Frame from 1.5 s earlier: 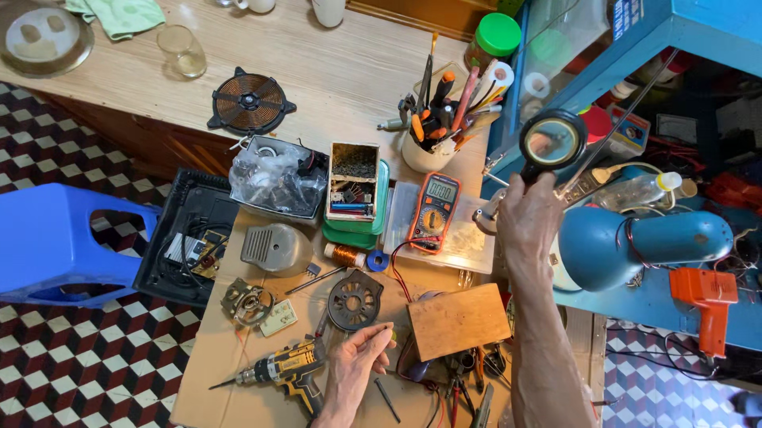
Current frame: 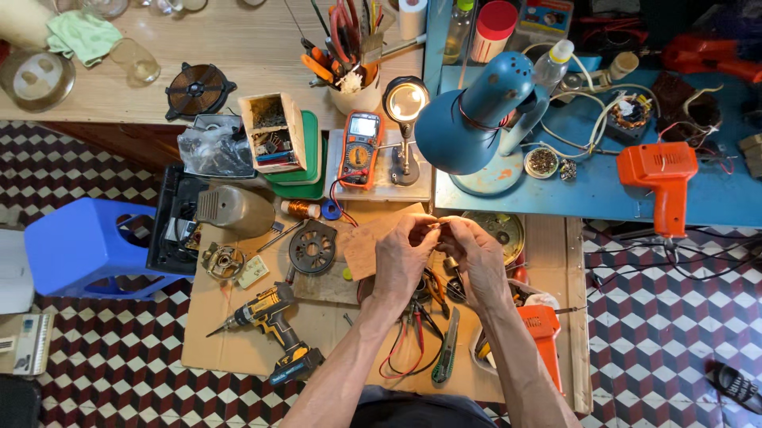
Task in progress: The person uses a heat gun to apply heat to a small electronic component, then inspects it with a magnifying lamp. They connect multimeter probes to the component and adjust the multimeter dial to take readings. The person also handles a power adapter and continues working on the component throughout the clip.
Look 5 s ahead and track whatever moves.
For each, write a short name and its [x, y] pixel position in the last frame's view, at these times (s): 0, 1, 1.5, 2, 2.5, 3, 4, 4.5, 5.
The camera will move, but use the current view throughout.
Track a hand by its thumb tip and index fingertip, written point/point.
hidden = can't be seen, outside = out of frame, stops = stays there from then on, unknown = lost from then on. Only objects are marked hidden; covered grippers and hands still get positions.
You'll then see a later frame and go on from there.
small blue electronic component: [437, 225] [436, 207] [436, 206] [437, 210] [436, 219] [438, 223] [438, 224] [438, 227] [442, 237]
left hand: [437, 228]/[432, 219] [431, 213]/[435, 209] [434, 214]/[437, 209] [432, 219]/[434, 215] [431, 221]/[433, 224] [431, 224]/[432, 229] [433, 228]/[436, 217] [434, 230]/[436, 224] [436, 238]/[430, 242]
right hand: [457, 222]/[443, 220] [445, 211]/[438, 205] [444, 213]/[441, 205] [445, 211]/[438, 209] [447, 217]/[438, 219] [448, 219]/[440, 223] [458, 217]/[449, 219] [450, 223]/[442, 223] [449, 233]/[441, 234]

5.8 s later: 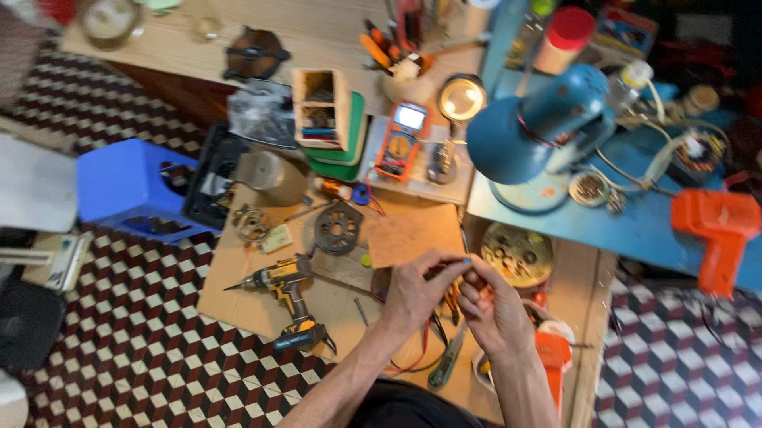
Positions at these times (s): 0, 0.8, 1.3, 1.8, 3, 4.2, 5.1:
small blue electronic component: [467, 262] [385, 272] hidden hidden hidden hidden hidden
red multimeter probe: [418, 321] [418, 321] [418, 321] [418, 321] hidden [432, 154] [414, 162]
left hand: [462, 267]/[461, 256] [369, 267]/[377, 265] [380, 202]/[384, 202] [360, 202]/[367, 208] [346, 188]/[346, 194] [383, 199]/[381, 192] [379, 194]/[383, 188]
right hand: [482, 263]/[477, 268] [402, 279]/[390, 280] [448, 366]/[442, 363] [387, 296]/[362, 312] [622, 412]/[609, 402] [405, 154]/[421, 157] [403, 156]/[395, 141]

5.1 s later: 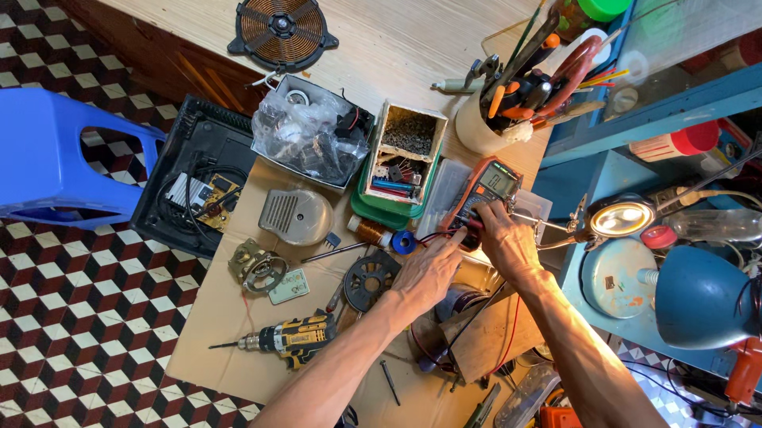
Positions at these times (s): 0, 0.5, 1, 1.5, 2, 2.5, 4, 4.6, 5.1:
small blue electronic component: hidden hidden [486, 304] [530, 377] [525, 380] [512, 372] [486, 361] [476, 350] [466, 344]
red multimeter probe: [473, 222] [475, 223] [524, 360] [552, 400] [540, 400] [525, 392] hidden [484, 384] [481, 375]
black multimeter probe: hidden hidden [506, 370] [528, 419] [515, 420] [500, 408] [463, 363] [456, 361] [444, 352]
left hand: [449, 267]/[453, 260] [449, 268]/[449, 265] [470, 300]/[468, 294] [500, 351]/[490, 337] [500, 366]/[491, 352] [494, 362]/[496, 351] [476, 360]/[477, 339] [467, 358]/[471, 336] [456, 351]/[457, 330]
right hand: [480, 227]/[477, 210] [485, 227]/[478, 208] [508, 353]/[494, 344] [543, 398]/[525, 362] [527, 397]/[520, 364] [512, 385]/[516, 351] [502, 389]/[495, 358] [491, 368]/[481, 345] [478, 364]/[469, 341]

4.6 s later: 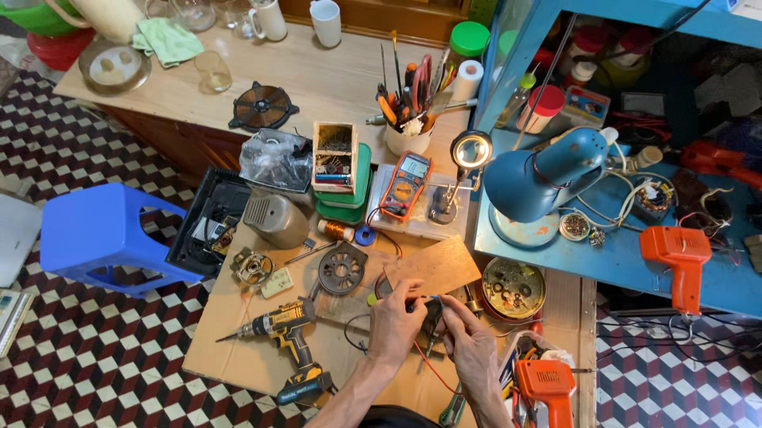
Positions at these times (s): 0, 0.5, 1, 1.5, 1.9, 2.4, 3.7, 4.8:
small blue electronic component: [430, 297] [426, 300] [435, 295] [455, 261] [452, 264] [450, 265] [444, 276] [444, 276]
red multimeter probe: [450, 333] [450, 329] [450, 326] [462, 294] [460, 296] [459, 298] [454, 308] [453, 308]
black multimeter probe: [411, 306] [405, 307] [408, 298] [414, 294] [417, 288] stops
left hand: [419, 301]/[418, 281] [414, 303]/[412, 286] [419, 292]/[419, 277] [421, 260]/[428, 263] [426, 258]/[433, 261] [426, 260]/[431, 263] [426, 274]/[427, 279] [426, 274]/[426, 279]
right hand: [448, 312]/[441, 299] [441, 316]/[434, 302] [451, 312]/[448, 301] [468, 277]/[465, 263] [468, 279]/[462, 268] [465, 279]/[458, 270] [458, 288]/[450, 279] [457, 287]/[450, 280]

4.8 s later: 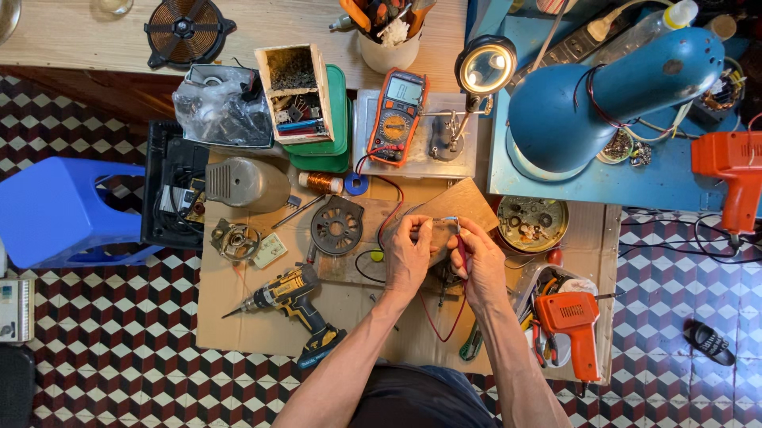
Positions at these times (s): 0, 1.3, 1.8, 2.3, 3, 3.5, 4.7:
right hand: [467, 232]/[457, 219] [470, 234]/[462, 223] [456, 236]/[445, 224] [452, 236]/[442, 224] [461, 238]/[451, 226] [472, 230]/[460, 227] [469, 233]/[461, 221]

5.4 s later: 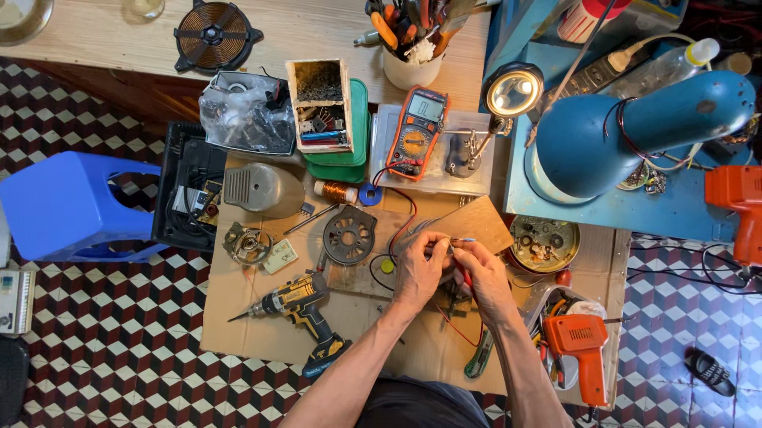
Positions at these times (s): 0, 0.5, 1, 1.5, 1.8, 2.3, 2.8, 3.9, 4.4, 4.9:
small blue electronic component: [464, 240] [468, 235] [469, 242] [466, 237] [467, 237] [468, 238] [469, 238] [465, 225] stops
red multimeter probe: [464, 272] [467, 271] [468, 277] [478, 271] [478, 270] [479, 270] [479, 270] [473, 257] stops
left hand: [446, 241]/[445, 241] [445, 236]/[446, 239] [446, 240]/[448, 243] [444, 238]/[445, 240] [444, 239]/[444, 240] [444, 239]/[444, 240] [445, 239]/[445, 241] [442, 226]/[442, 227] stops
right hand: [459, 250]/[453, 245] [462, 246]/[455, 241] [464, 249]/[455, 240] [484, 251]/[476, 239] [484, 250]/[474, 238] [484, 250]/[473, 238] [485, 248]/[475, 236] [477, 235]/[468, 225] stops

